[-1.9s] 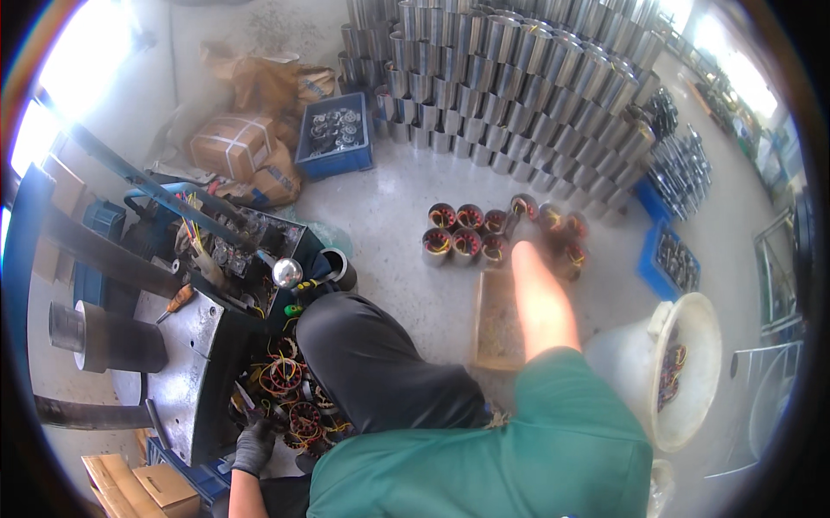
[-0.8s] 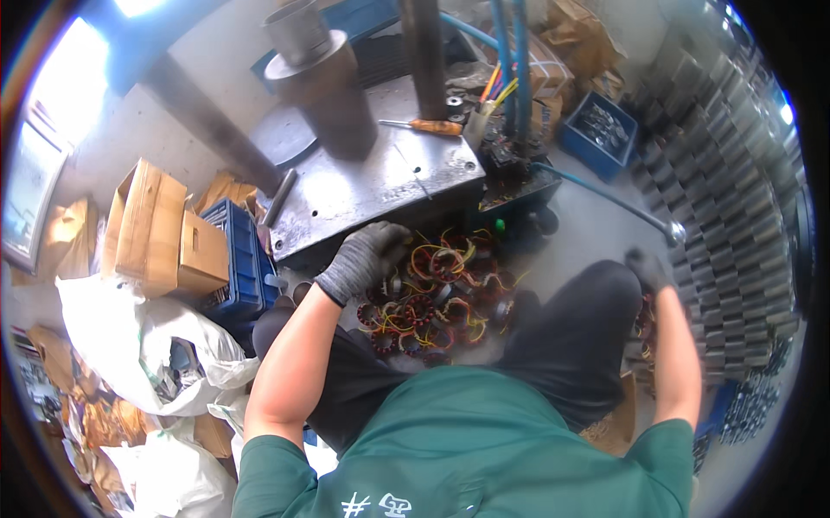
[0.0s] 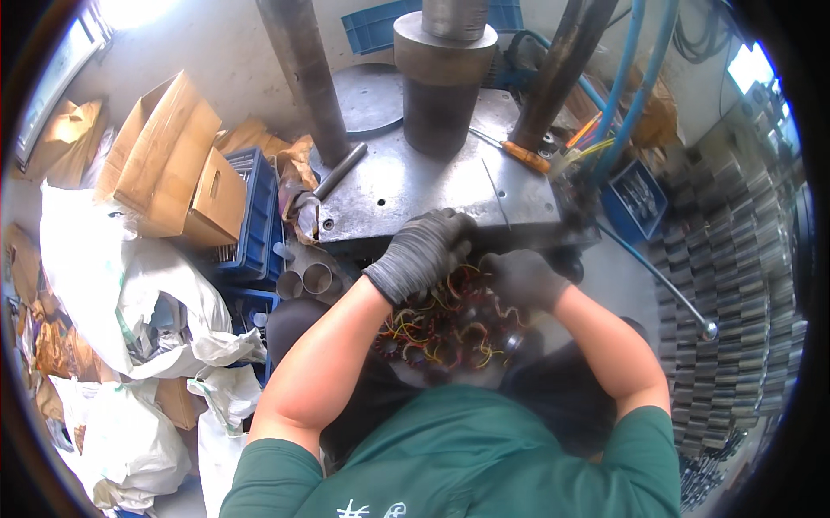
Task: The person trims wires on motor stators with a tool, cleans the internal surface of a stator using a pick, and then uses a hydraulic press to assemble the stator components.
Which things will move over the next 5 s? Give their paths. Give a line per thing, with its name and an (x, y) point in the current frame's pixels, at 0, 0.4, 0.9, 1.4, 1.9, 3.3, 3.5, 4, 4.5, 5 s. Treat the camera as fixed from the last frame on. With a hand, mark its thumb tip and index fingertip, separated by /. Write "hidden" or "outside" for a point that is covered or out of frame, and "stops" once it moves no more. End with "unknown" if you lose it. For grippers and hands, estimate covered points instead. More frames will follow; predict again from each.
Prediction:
stator with red windings and colored wires: (456, 246) (486, 245) (482, 221) (477, 220) (483, 215) (498, 243) (489, 233) (487, 231) stops
left hand: (465, 249)/(467, 224) (515, 284)/(492, 211) (492, 255)/(477, 179) (489, 231)/(453, 181) (490, 238)/(467, 188) (484, 263)/(508, 212) (490, 263)/(486, 193) (491, 265)/(473, 185) (498, 273)/(469, 185) (500, 272)/(471, 182)
right hand: (484, 290)/(487, 270) (518, 244)/(516, 229) (511, 219)/(499, 203) (501, 234)/(491, 204) (481, 242)/(491, 196) (491, 240)/(499, 196) (505, 228)/(503, 195) (521, 231)/(509, 204) (519, 237)/(507, 206) (524, 238)/(509, 208)

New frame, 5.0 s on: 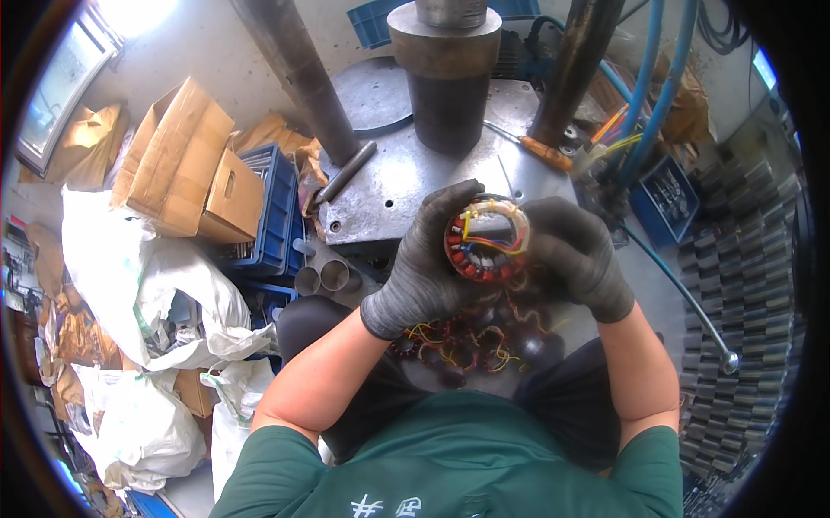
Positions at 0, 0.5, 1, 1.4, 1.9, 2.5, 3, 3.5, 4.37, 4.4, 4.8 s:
stator with red windings and colored wires: (486, 238) (417, 184) (399, 179) (424, 187) (443, 196) (447, 206) (436, 204) (414, 191) (412, 188) stops
thin metal pick: (507, 179) (507, 179) (514, 186) (523, 194) (484, 220) (473, 216) (467, 221) (494, 209) (513, 202) (514, 202) (520, 199)
left hand: (507, 284)/(474, 185) (366, 181)/(437, 180) (335, 186)/(426, 169) (371, 185)/(446, 172) (391, 188)/(462, 183) (401, 196)/(461, 195) (397, 190)/(448, 192) (362, 180)/(439, 187) (360, 181)/(437, 180) (359, 182)/(436, 180) (350, 180)/(440, 177)
right hand: (534, 248)/(519, 214) (533, 229)/(521, 208) (564, 187)/(562, 187) (560, 220)/(548, 203) (491, 248)/(489, 227) (472, 249)/(473, 227) (472, 270)/(477, 247) (512, 243)/(508, 229) (527, 243)/(521, 236) (533, 238)/(527, 232) (537, 211)/(531, 205)

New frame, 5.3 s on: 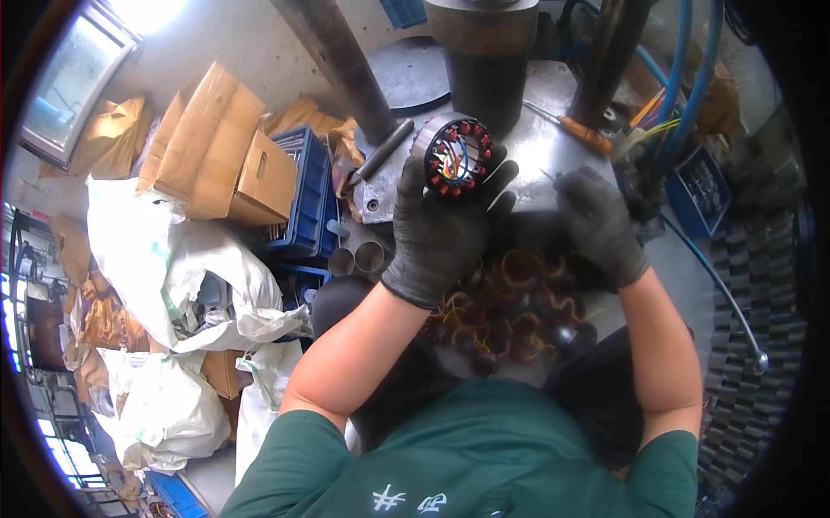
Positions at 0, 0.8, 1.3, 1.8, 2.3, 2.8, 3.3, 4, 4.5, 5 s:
stator with red windings and colored wires: (454, 154) (469, 163) (477, 168) (480, 170) (454, 160) (454, 158) (451, 158) (486, 168) outside outside
thin metal pick: (551, 179) (534, 197) (528, 198) (523, 208) (562, 197) (565, 178) (548, 172) hidden hidden hidden
left hand: (399, 155)/(474, 138) (405, 159)/(490, 148) (414, 159)/(500, 156) (427, 159)/(500, 157) (399, 153)/(479, 148) (396, 154)/(480, 150) (397, 151)/(480, 152) (513, 211)/(456, 132) outside outside
right hand: (568, 198)/(563, 189) (565, 228)/(560, 218) (558, 228)/(552, 218) (560, 251)/(556, 244) (592, 223)/(590, 221) (586, 199)/(583, 190) (562, 198)/(556, 187) (551, 224)/(550, 195) (546, 251)/(541, 224) (544, 267)/(541, 237)

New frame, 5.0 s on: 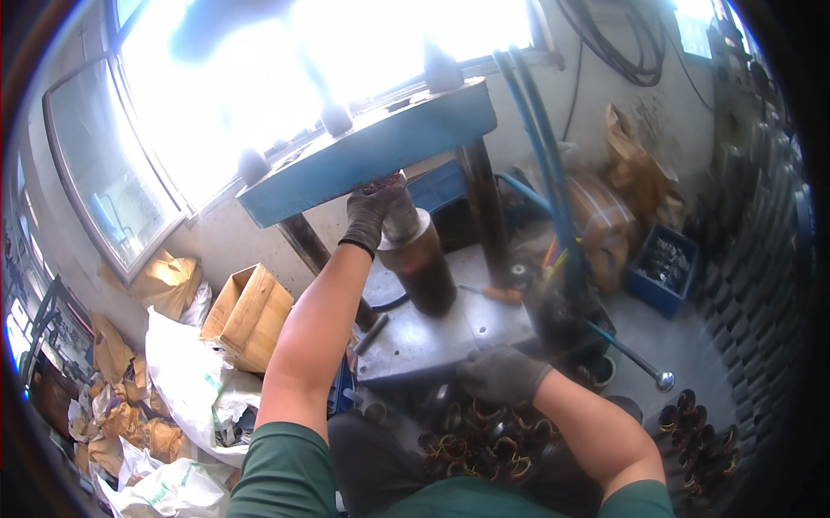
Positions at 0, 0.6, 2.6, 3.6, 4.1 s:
shiny steel motor housing: hidden hidden (383, 408) (315, 319) (327, 188)
blue press lever with chrome ball knob: (626, 350) (626, 350) hidden (622, 269) (615, 272)
left hand: (394, 175)/(386, 174) (400, 199)/(378, 176) (404, 428)/(394, 424) (292, 324)/(308, 304) (324, 171)/(318, 175)

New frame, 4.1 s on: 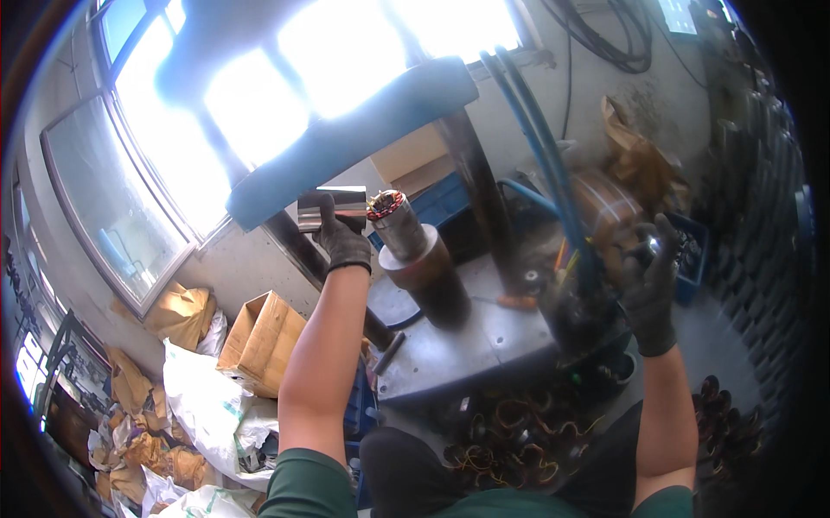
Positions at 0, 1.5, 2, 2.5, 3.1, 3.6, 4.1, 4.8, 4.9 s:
shiny steel motor housing: (332, 211) (385, 178) (383, 177) (388, 179) (386, 180) (389, 184) (393, 192) (396, 199) (396, 201)
blue press lever with chrome ball knob: (628, 268) (645, 363) (645, 367) (642, 366) (641, 313) (639, 365) stops
left hand: (326, 195)/(322, 199) (413, 215)/(392, 208) (392, 205)/(389, 200) (418, 215)/(384, 201) (420, 217)/(387, 200) (418, 218)/(384, 200) (406, 212)/(388, 204) (413, 215)/(392, 205) (414, 216)/(392, 206)
right hand: (636, 258)/(657, 213) (654, 426)/(664, 417) (640, 433)/(653, 425) (644, 429)/(653, 416) (658, 290)/(651, 280) (639, 433)/(651, 423) (645, 427)/(654, 419) stops

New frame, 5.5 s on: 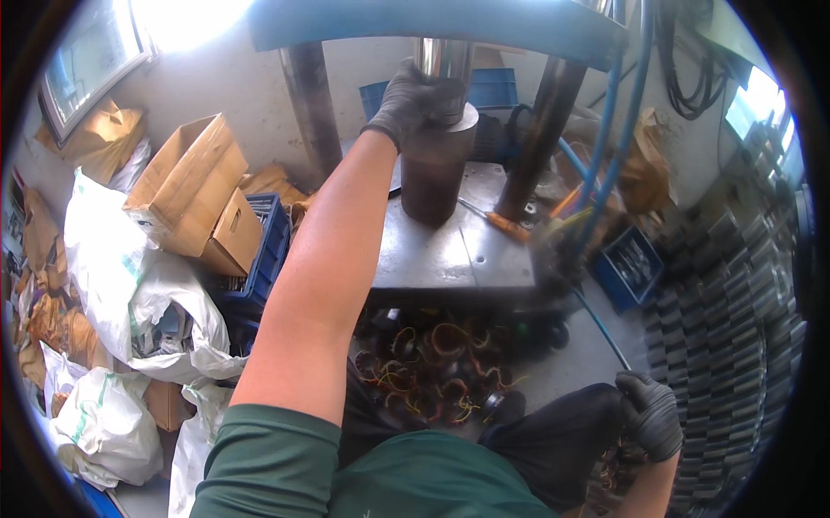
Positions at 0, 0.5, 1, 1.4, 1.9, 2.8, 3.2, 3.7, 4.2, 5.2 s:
shiny steel motor housing: (442, 69) (443, 71) (443, 74) (443, 76) (443, 75) (404, 233) (399, 228) (396, 235) (407, 240) (509, 355)
dull gray steel support tube: hidden hidden hidden hidden hidden (434, 264) (427, 259) (419, 263) (505, 191) (449, 89)
blue press lever with chrome ball knob: (608, 339) (610, 340) (610, 340) (611, 342) (633, 308) (610, 335) stops
left hand: (465, 87)/(443, 77) (462, 89)/(435, 77) (463, 92)/(435, 78) (462, 94)/(434, 79) (468, 89)/(422, 62) (418, 229)/(410, 225) (413, 223)/(399, 234) (399, 221)/(381, 198) (393, 210)/(381, 203) (492, 328)/(503, 297)
right hand: (622, 402)/(622, 387) (620, 408)/(618, 392) (623, 404)/(621, 391) (623, 406)/(620, 395) (680, 294)/(680, 288) (576, 360)/(590, 330) (409, 282)/(438, 230) (419, 288)/(439, 234) (502, 226)/(519, 191) (509, 354)/(496, 340)

